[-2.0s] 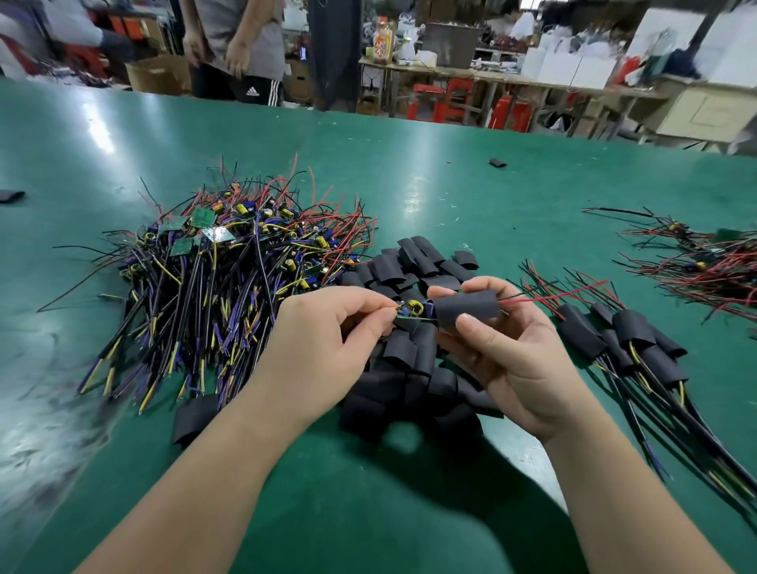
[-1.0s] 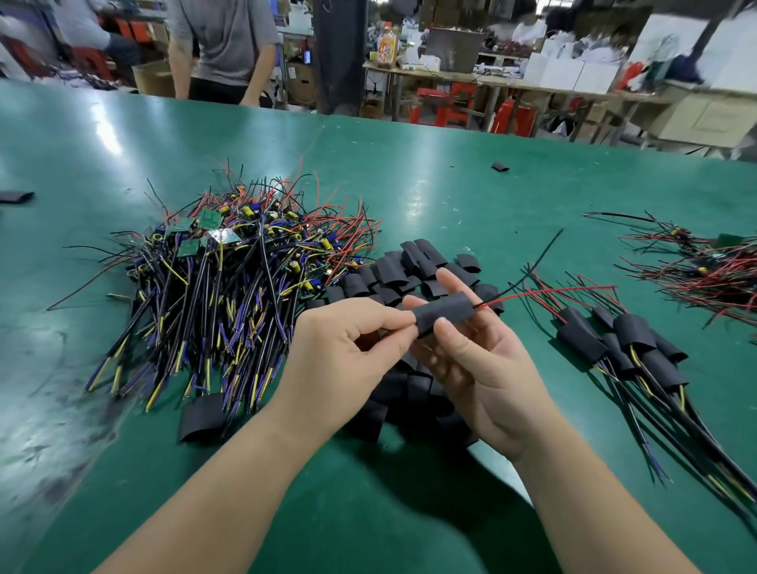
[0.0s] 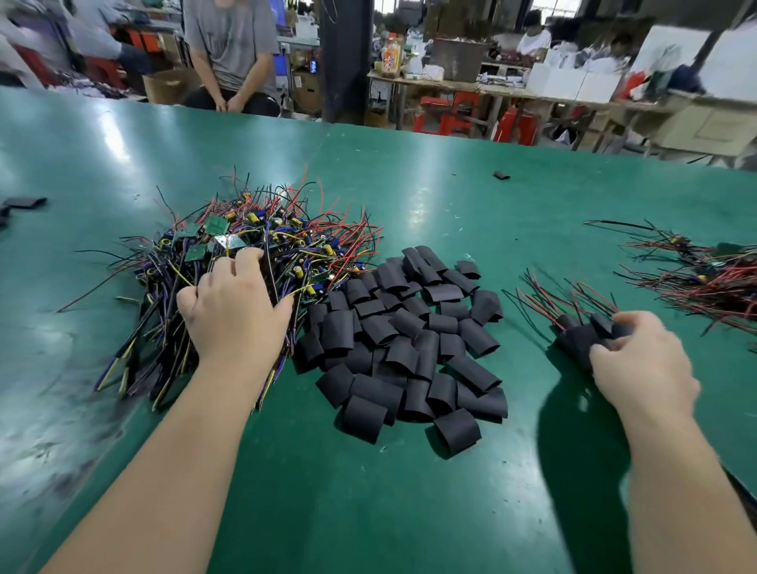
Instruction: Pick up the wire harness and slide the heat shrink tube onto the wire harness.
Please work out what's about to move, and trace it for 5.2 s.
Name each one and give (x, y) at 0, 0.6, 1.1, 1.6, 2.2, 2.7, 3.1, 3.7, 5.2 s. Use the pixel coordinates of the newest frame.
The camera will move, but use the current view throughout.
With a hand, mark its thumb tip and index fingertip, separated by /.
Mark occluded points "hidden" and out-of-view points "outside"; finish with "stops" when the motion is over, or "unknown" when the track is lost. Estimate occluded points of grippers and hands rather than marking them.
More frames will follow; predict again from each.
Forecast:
wire harness with small circuit board: (606, 331) (575, 340) hidden hidden hidden hidden hidden hidden hidden
black heat shrink tube: (619, 330) (571, 333) hidden hidden hidden hidden hidden hidden hidden
wire harness with small circuit board: hidden (277, 197) (478, 287) (423, 341) (431, 336) (444, 341) (445, 340) (428, 346) (389, 326)
left hand: (289, 296)/(257, 258) (240, 245)/(241, 234) (374, 316)/(387, 327) (399, 343)/(400, 371) (404, 339)/(404, 345) (406, 336)/(405, 353) (412, 339)/(407, 353) (417, 344)/(408, 326) (366, 331)/(371, 340)
right hand: (598, 347)/(611, 322) (568, 351)/(583, 345) (501, 307)/(496, 265) (427, 345)/(423, 337) (445, 317)/(439, 335) (447, 320)/(440, 328) (451, 322)/(453, 344) (440, 328)/(434, 345) (548, 284)/(534, 279)

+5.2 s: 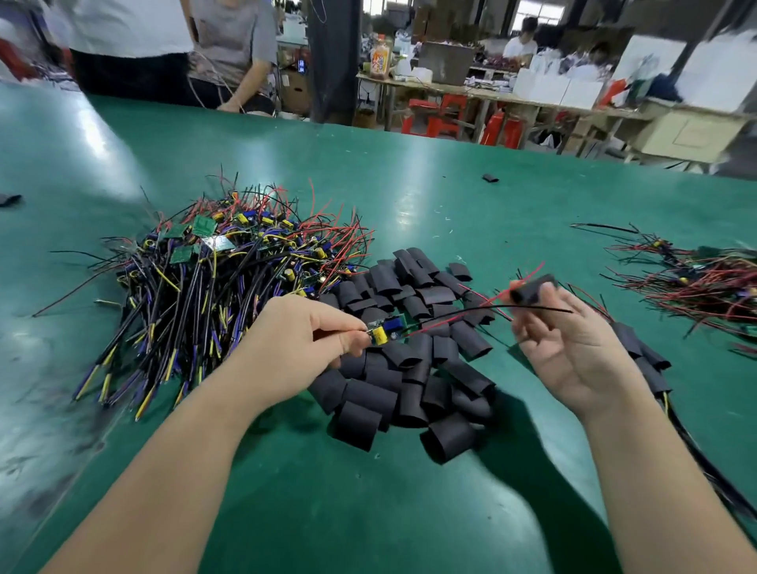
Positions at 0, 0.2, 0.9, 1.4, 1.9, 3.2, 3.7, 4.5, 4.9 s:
wire harness with small circuit board: (384, 330) (383, 339) (370, 325) (420, 334) (426, 340) (423, 342) (440, 326) (598, 357) hidden
black heat shrink tube: (532, 290) (559, 287) (556, 285) (461, 313) (468, 322) (426, 339) (449, 320) (596, 353) hidden
left hand: (361, 335)/(366, 345) (358, 344)/(364, 353) (347, 331)/(356, 346) (406, 351)/(413, 352) (411, 355)/(417, 358) (419, 354)/(410, 374) (412, 337)/(420, 350) (283, 305)/(256, 281) (236, 267)/(218, 248)
right hand: (543, 288)/(529, 283) (582, 283)/(563, 273) (583, 281)/(552, 264) (464, 328)/(463, 293) (477, 341)/(475, 297) (437, 342)/(424, 326) (447, 336)/(453, 309) (606, 353)/(604, 347) (573, 336)/(561, 328)

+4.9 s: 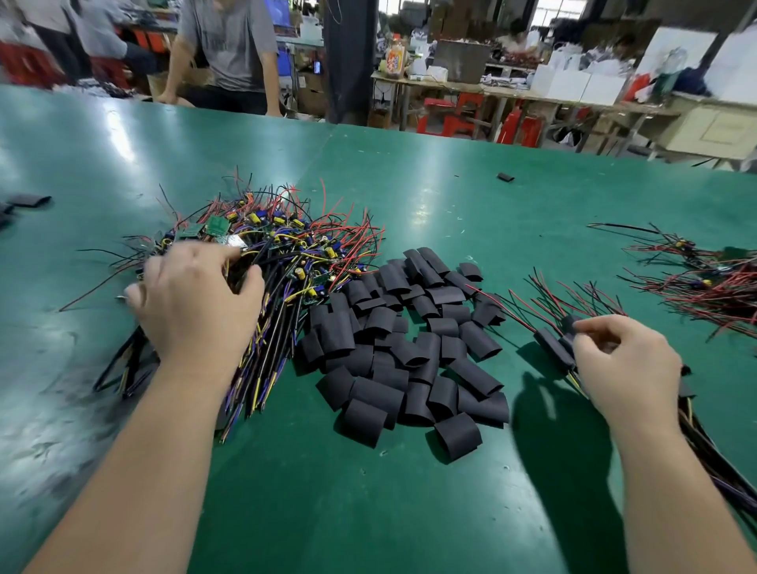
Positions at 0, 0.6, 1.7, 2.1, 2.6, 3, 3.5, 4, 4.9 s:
wire harness with small circuit board: hidden hidden (431, 260) (446, 312) (446, 342) (439, 357) (394, 314) (372, 299) (397, 332)
left hand: (246, 265)/(229, 246) (238, 220)/(228, 221) (401, 256)/(401, 265) (433, 320)/(447, 287) (425, 346)/(445, 329) (424, 361)/(423, 360) (376, 326)/(373, 325) (351, 310)/(352, 311) (376, 337)/(376, 337)
right hand: (584, 338)/(571, 329) (564, 336)/(552, 332) (451, 341)/(423, 307) (462, 321)/(448, 300) (443, 326)/(451, 337) (442, 328)/(454, 359) (406, 338)/(408, 323) (389, 282)/(405, 282) (570, 282)/(541, 288)

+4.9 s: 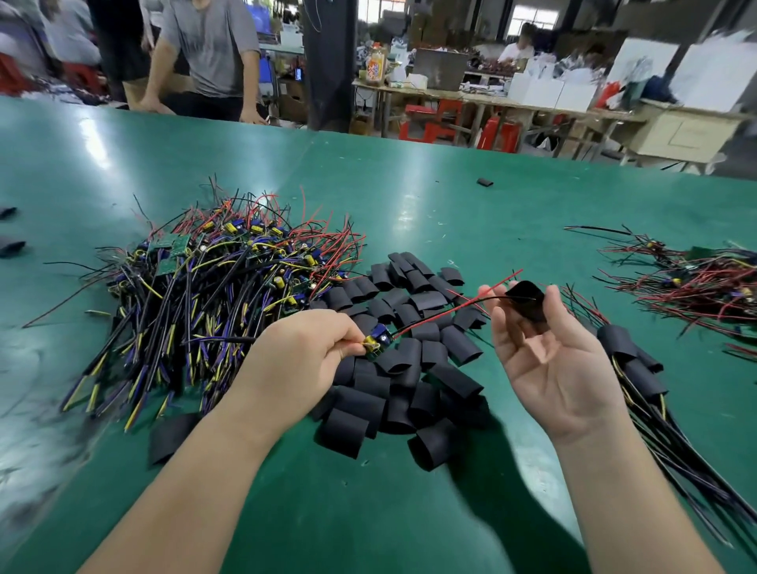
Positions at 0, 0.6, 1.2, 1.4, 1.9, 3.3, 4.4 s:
wire harness with small circuit board: (377, 340) (382, 345) (384, 353) (398, 349) (409, 356) (423, 350) (413, 352)
black heat shrink tube: (526, 299) (527, 314) (538, 312) (504, 319) (540, 308) (451, 339) (434, 346)
left hand: (356, 346)/(356, 346) (359, 352)/(360, 351) (362, 355)/(365, 355) (378, 353)/(384, 352) (391, 360)/(399, 363) (401, 342)/(414, 349) (395, 342)/(395, 339)
right hand: (545, 286)/(517, 293) (543, 292)/(511, 306) (531, 301)/(544, 279) (496, 315)/(491, 286) (559, 290)/(531, 281) (459, 325)/(433, 330) (427, 345)/(415, 323)

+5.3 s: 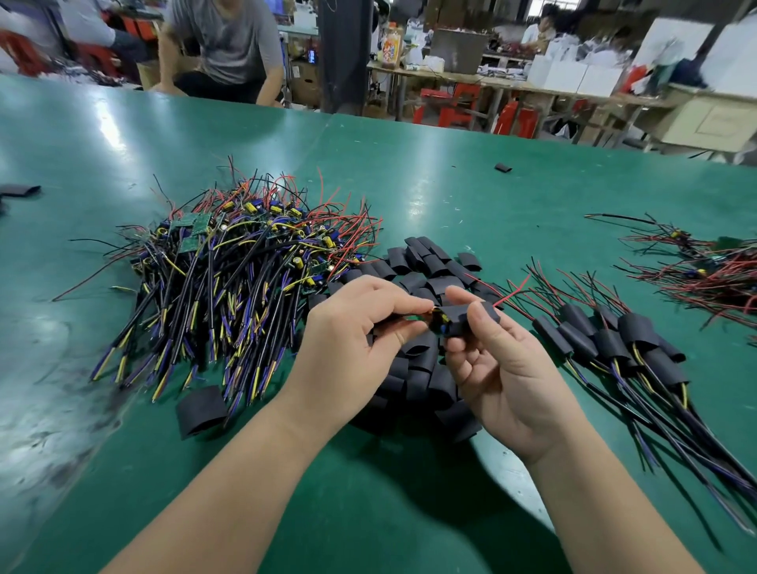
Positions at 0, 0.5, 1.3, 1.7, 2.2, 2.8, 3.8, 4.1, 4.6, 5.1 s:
wire harness with small circuit board: (442, 318) (442, 325) (443, 315) (442, 327) (437, 327) (445, 323) (626, 335) hidden hidden hidden
black heat shrink tube: (465, 317) (460, 324) (464, 303) (460, 318) (450, 319) (457, 316) (634, 324) hidden hidden hidden
left hand: (417, 318)/(425, 300) (416, 320)/(418, 319) (429, 319)/(430, 316) (428, 334)/(425, 327) (417, 331)/(411, 329) (424, 333)/(420, 339) (272, 282)/(250, 247) (257, 267)/(252, 269) (323, 291)/(293, 275) (311, 244)/(312, 243)
right hand: (468, 313)/(447, 293) (457, 319)/(436, 298) (488, 290)/(455, 282) (446, 311)/(452, 314) (437, 316)/(432, 288) (453, 323)/(452, 284) (627, 341)/(625, 334) (593, 325)/(579, 313) (569, 325)/(556, 315) (519, 329)/(508, 321)

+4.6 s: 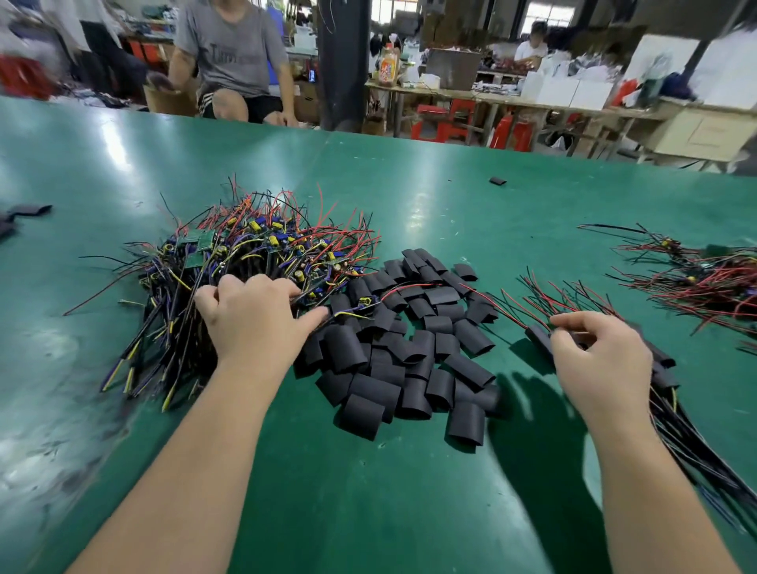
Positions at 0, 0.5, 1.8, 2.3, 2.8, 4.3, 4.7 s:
wire harness with small circuit board: hidden (374, 222) (443, 346) (416, 343) (397, 317) (433, 335) (437, 341)
left hand: (322, 303)/(294, 288) (311, 258)/(312, 257) (421, 344)/(428, 336) (399, 344)/(399, 349) (374, 324)/(381, 322) (411, 341)/(413, 345) (413, 344)/(417, 347)
right hand: (560, 333)/(547, 323) (511, 336)/(500, 329) (455, 328)/(442, 334) (461, 325)/(435, 304) (440, 315)/(438, 292) (490, 310)/(480, 295) (483, 311)/(475, 306)

